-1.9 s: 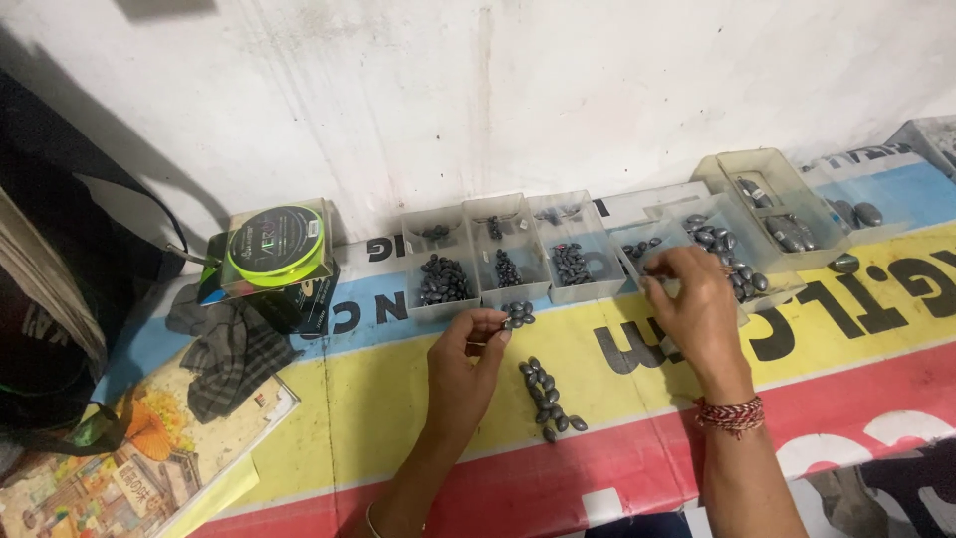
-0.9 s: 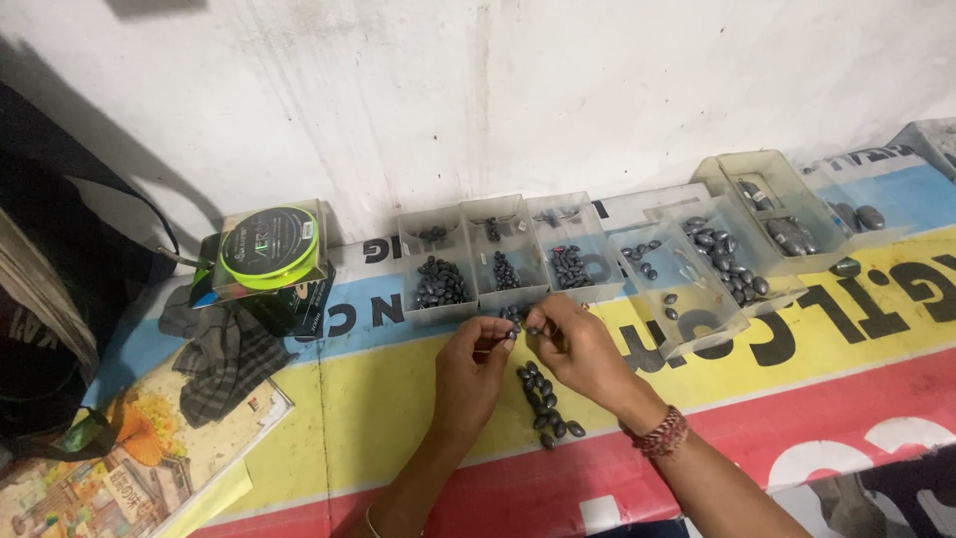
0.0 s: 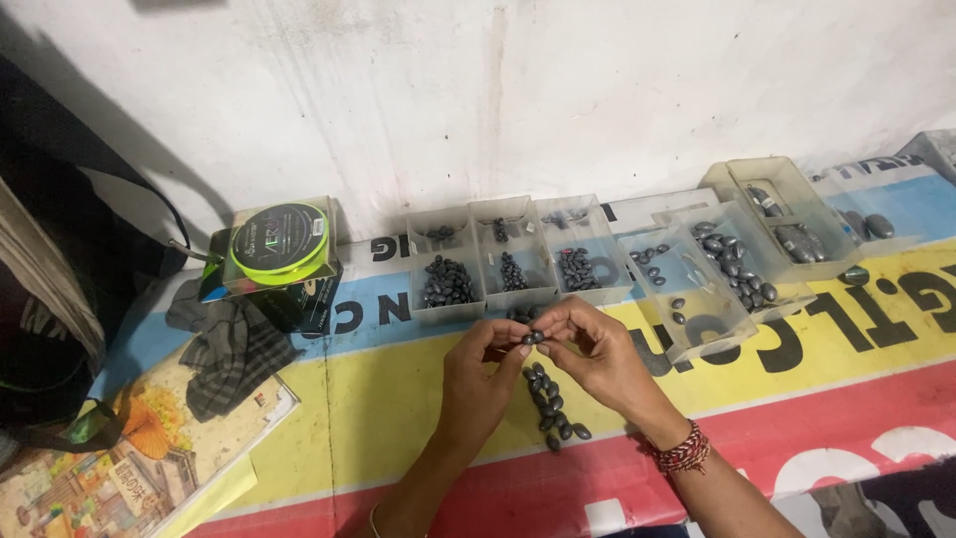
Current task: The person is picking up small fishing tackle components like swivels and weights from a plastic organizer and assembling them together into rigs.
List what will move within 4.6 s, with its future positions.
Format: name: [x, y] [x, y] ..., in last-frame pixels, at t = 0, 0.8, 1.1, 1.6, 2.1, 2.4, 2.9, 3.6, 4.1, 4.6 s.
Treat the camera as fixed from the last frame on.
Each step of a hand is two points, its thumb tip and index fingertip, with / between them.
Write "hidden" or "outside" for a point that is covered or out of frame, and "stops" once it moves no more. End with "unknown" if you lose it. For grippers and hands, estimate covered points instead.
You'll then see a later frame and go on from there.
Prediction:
small oval lead sinker: [527, 339] [532, 342] [535, 343] [517, 335] [526, 352] [526, 350] [521, 348] [511, 335] [503, 326] [512, 334]
small oval lead sinker: [536, 336] [541, 338] [544, 337] [579, 401] hidden hidden hidden hidden hidden hidden
left hand: [525, 345]/[525, 331] [530, 350]/[532, 338] [531, 349]/[533, 340] [516, 341]/[515, 328] [525, 359]/[531, 345] [524, 358]/[531, 344] [521, 354]/[528, 342] [490, 322]/[491, 308] [503, 329]/[508, 317] [510, 337]/[515, 325]
right hand: [537, 345]/[532, 324] [549, 341]/[538, 330] [553, 331]/[540, 326] [556, 349]/[554, 338] [580, 378]/[578, 375] [666, 291]/[668, 285] [646, 459]/[619, 440] [679, 432]/[640, 442] [542, 318]/[543, 320] [539, 312]/[542, 318]

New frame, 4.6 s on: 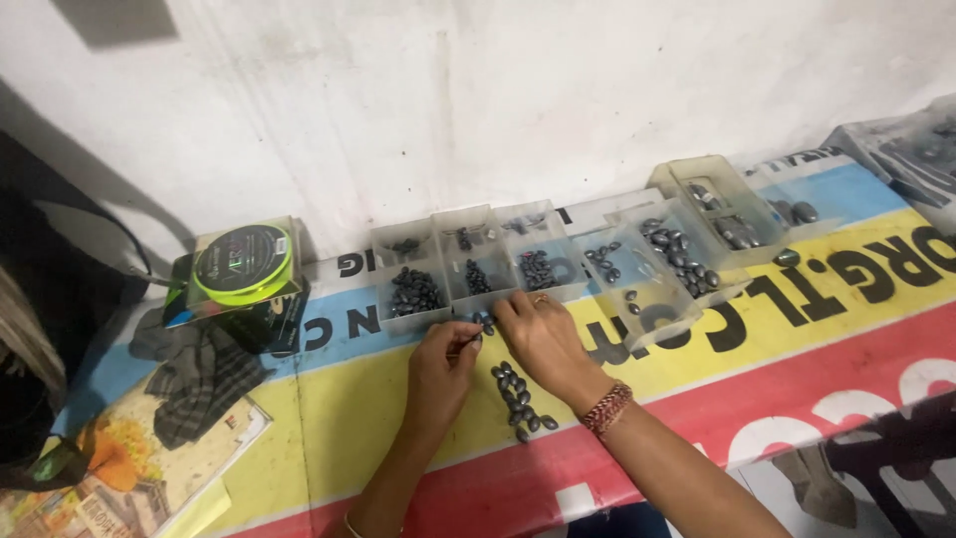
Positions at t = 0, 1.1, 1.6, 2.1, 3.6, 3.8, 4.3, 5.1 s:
right hand: [503, 316]/[507, 321] [550, 298]/[546, 292] [497, 338]/[499, 340] [560, 297]/[561, 286] [499, 341]/[498, 331] [499, 341]/[500, 327] [617, 266]/[621, 261] [500, 329]/[497, 334]

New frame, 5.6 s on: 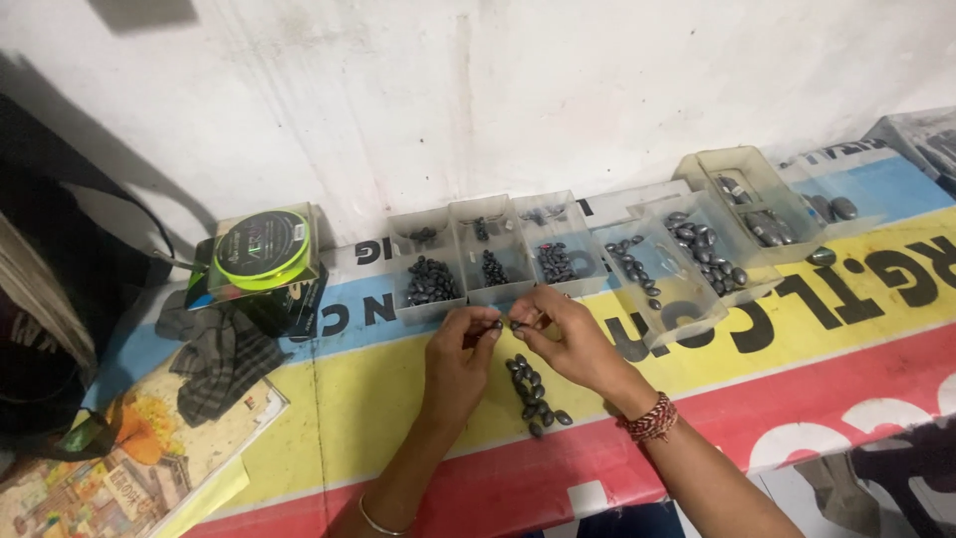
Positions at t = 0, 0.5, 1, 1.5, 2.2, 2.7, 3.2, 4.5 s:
small oval lead sinker: [496, 324] [502, 332] [493, 328] [504, 335] [509, 336] [488, 323] [506, 344] [508, 338]
left hand: [495, 329]/[497, 316] [504, 337]/[504, 325] [493, 332]/[497, 316] [503, 339]/[508, 326] [507, 342]/[510, 328] [488, 329]/[489, 314] [504, 348]/[510, 335] [504, 343]/[508, 325]
right hand: [518, 332]/[516, 317] [569, 293]/[571, 277] [553, 302]/[546, 296] [523, 325]/[525, 325] [576, 296]/[577, 282] [546, 338]/[533, 338] [530, 365]/[525, 365] [524, 353]/[519, 340]

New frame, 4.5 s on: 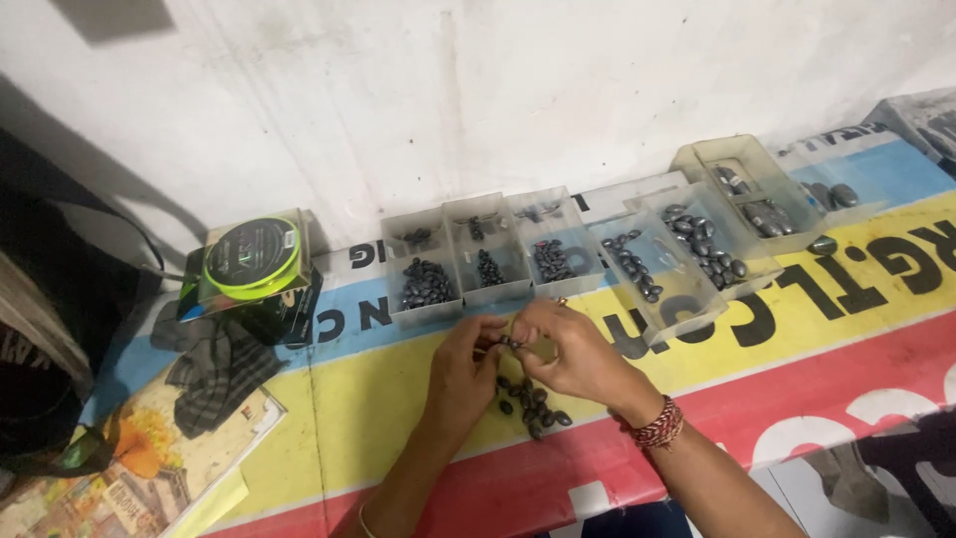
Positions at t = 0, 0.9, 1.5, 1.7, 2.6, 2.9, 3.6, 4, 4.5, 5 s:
small oval lead sinker: [505, 339] [489, 331] [505, 341] [506, 339] [484, 326] [484, 326] [511, 340] [502, 344] [493, 342] [511, 359]
small oval lead sinker: hidden [506, 375] [515, 337] [514, 335] hidden hidden hidden hidden hidden hidden
small oval lead sinker: hidden [492, 391] [492, 391] [492, 391] [492, 391] [500, 373] [518, 337] hidden hidden hidden
left hand: [501, 344]/[504, 326] [486, 336]/[491, 324] [503, 343]/[504, 326] [505, 343]/[505, 325] [483, 331]/[485, 319] [483, 333]/[485, 321] [509, 345]/[507, 329] [498, 348]/[506, 334] [490, 346]/[495, 333] [507, 365]/[512, 356]
right hand: [521, 355]/[515, 341] [594, 289]/[591, 279] [518, 346]/[516, 331] [517, 343]/[515, 328] [526, 349]/[521, 349] [504, 386]/[496, 379] [520, 343]/[515, 326] [652, 271]/[651, 261] [525, 386]/[510, 385] [534, 368]/[529, 363]

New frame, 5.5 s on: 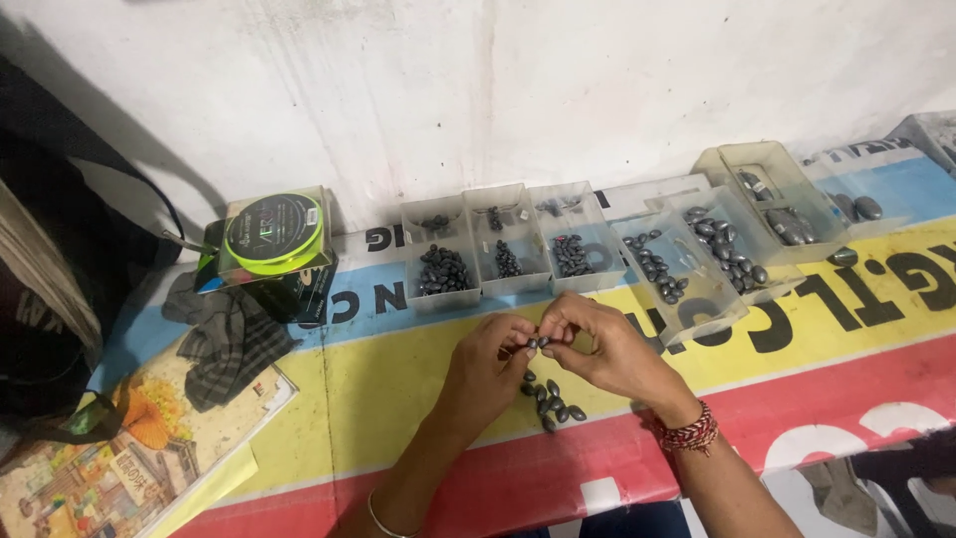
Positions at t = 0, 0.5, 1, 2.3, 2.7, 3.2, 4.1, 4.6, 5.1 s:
small oval lead sinker: [532, 344] [520, 349] [522, 357] [521, 353] [515, 344] [526, 346] [527, 353] [534, 363] [546, 367]
small oval lead sinker: hidden hidden hidden [526, 389] [531, 372] [537, 348] hidden hidden hidden
small oval lead sinker: hidden hidden hidden hidden hidden hidden [548, 390] [553, 373] [557, 367]
left hand: [529, 347]/[531, 334] [519, 355]/[526, 341] [515, 363]/[523, 354] [517, 362]/[524, 352] [505, 350]/[520, 336] [524, 350]/[531, 336] [522, 359]/[531, 349] [526, 366]/[535, 358] [544, 374]/[545, 366]
right hand: [545, 351]/[544, 337] [661, 269]/[666, 254] [546, 380]/[530, 385] [611, 334]/[607, 329] [529, 381]/[526, 374] [532, 359]/[534, 339] [607, 364]/[591, 353] [558, 383]/[549, 372] [554, 380]/[553, 369]

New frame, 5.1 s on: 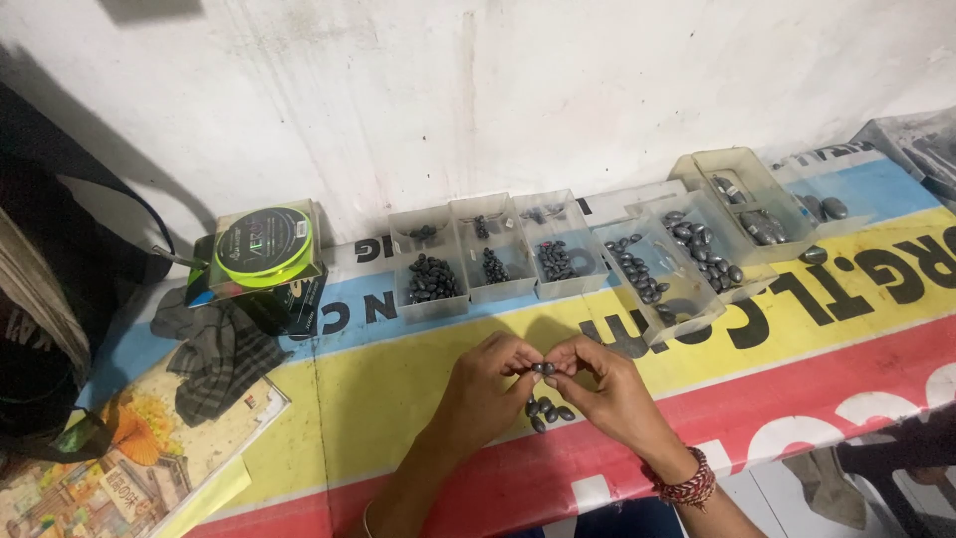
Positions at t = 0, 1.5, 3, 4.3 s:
small oval lead sinker: [538, 368] [517, 352] [523, 356] [504, 339]
left hand: [536, 375]/[537, 366] [513, 355]/[521, 341] [520, 362]/[526, 352] [506, 349]/[509, 331]
right hand: [546, 380]/[544, 369] [537, 384]/[529, 392] [650, 323]/[646, 307] [630, 330]/[632, 320]

